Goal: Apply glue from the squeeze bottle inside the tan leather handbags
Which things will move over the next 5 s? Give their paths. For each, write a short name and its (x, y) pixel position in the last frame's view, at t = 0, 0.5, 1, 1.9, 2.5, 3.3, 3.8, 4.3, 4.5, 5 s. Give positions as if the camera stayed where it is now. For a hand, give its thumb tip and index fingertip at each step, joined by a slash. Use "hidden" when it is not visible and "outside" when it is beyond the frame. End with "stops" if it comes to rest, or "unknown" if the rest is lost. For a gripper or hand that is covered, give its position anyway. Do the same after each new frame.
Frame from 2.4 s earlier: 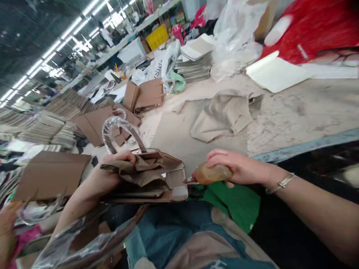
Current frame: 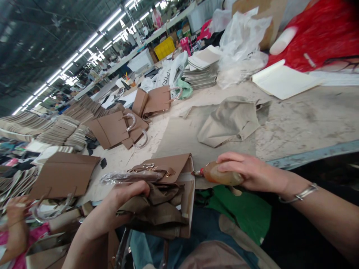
tan leather handbag with plastic-wrapped handles: (160, 193) (161, 188) (162, 184) (161, 183) (152, 171) (150, 151) (153, 156) (156, 160) (153, 162) (163, 165)
amber glue squeeze bottle with red nozzle: (222, 174) (220, 174) (222, 175) (221, 169) (249, 125) (300, 108) (278, 115) stops
left hand: (137, 206)/(141, 204) (138, 194)/(138, 197) (143, 183)/(139, 189) (140, 184)/(141, 188) (134, 167)/(130, 166) (126, 160)/(124, 152) unknown
right hand: (235, 176)/(216, 174) (237, 176)/(217, 175) (236, 175)/(217, 173) (235, 171)/(216, 168) (253, 123)/(251, 117) (277, 110)/(291, 106) (259, 132)/(290, 115) (191, 173)/(194, 153) (176, 177)/(181, 157) (163, 193)/(165, 187)

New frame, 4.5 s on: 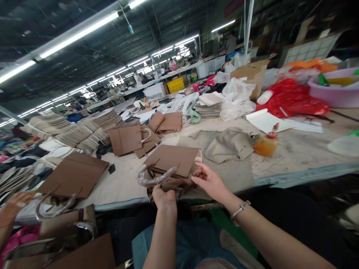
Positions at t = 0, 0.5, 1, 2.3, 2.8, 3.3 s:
tan leather handbag with plastic-wrapped handles: (171, 167) (180, 169) (181, 171) (177, 172) (180, 172) (177, 171)
left hand: (161, 179)/(161, 173) (172, 184)/(172, 177) (192, 200)/(189, 193) (192, 192)/(191, 187) (196, 184)/(197, 181) (187, 185)/(187, 183)
right hand: (193, 178)/(196, 165) (183, 189)/(181, 187) (188, 186)/(188, 181) (199, 199)/(199, 178) (199, 197)/(194, 186) (204, 209)/(198, 198)

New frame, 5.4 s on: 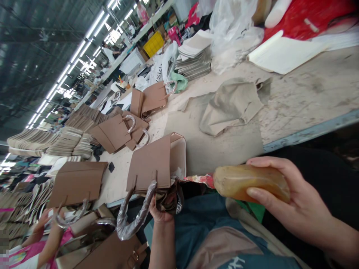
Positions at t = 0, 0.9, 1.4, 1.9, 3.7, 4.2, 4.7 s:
amber glue squeeze bottle with red nozzle: (250, 183) (220, 180) (220, 182) (221, 180) (233, 176) (228, 176) (230, 180)
left hand: (153, 193)/(156, 185) (153, 196)/(157, 185) (154, 198)/(157, 189) (153, 196)/(157, 188) (152, 198)/(156, 190) (153, 199)/(156, 190) (155, 201)/(155, 191)
right hand: (248, 186)/(252, 168) (221, 178)/(222, 168) (221, 181)/(222, 172) (222, 181)/(224, 170) (234, 176)/(238, 165) (228, 173)/(232, 165) (229, 169)/(227, 170)

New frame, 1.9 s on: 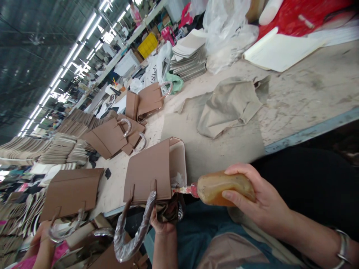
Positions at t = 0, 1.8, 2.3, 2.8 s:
amber glue squeeze bottle with red nozzle: (224, 189) (238, 184) (233, 184) (235, 187)
right hand: (225, 189)/(226, 177) (237, 182)/(241, 170) (231, 179)/(235, 170) (232, 175)/(229, 175)

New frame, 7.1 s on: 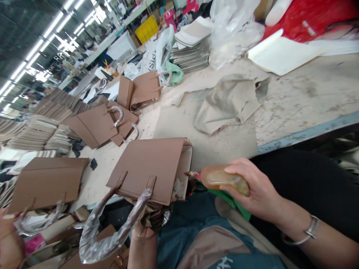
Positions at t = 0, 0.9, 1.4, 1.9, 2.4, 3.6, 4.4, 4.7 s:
tan leather handbag with plastic-wrapped handles: (150, 175) (148, 175) (142, 171) (142, 171) (140, 174) hidden (134, 173) (138, 163)
amber glue squeeze bottle with red nozzle: (223, 179) (224, 173) (217, 162) (212, 160) (208, 151) (210, 149) (204, 153) (203, 158)
left hand: (142, 200)/(145, 195) (139, 202)/(137, 192) (137, 193)/(135, 186) (135, 194)/(135, 188) (134, 199)/(131, 190) unknown
right hand: (222, 185)/(224, 173) (225, 177)/(227, 165) (219, 161)/(220, 149) (213, 162)/(212, 152) (209, 153)/(210, 144) (211, 150)/(212, 141) (205, 152)/(207, 145) (205, 156)/(205, 149)

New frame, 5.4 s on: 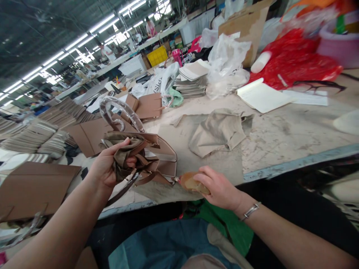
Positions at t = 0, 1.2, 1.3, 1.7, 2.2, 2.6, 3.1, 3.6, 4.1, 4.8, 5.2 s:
amber glue squeeze bottle with red nozzle: (194, 183) (196, 182) (196, 185) (196, 189) (194, 186) (196, 182) (196, 176) (197, 169) (195, 179) (198, 161) (199, 160)
left hand: (130, 144)/(135, 144) (126, 150)/(130, 150) (126, 149)/(132, 149) (127, 147)/(132, 148) (129, 145)/(134, 147) (129, 145)/(134, 146) (132, 140)/(137, 141) (132, 142)/(137, 141) (134, 140)/(139, 140) (137, 135)/(141, 138) (138, 133)/(143, 136)
right hand: (200, 187)/(194, 180) (206, 187)/(195, 187) (206, 189)/(196, 187) (205, 191)/(196, 190) (204, 189)/(195, 188) (206, 184)/(196, 180) (205, 179)/(196, 175) (206, 176)/(198, 170) (208, 181)/(195, 177) (205, 165)/(199, 159) (207, 164)/(199, 159)

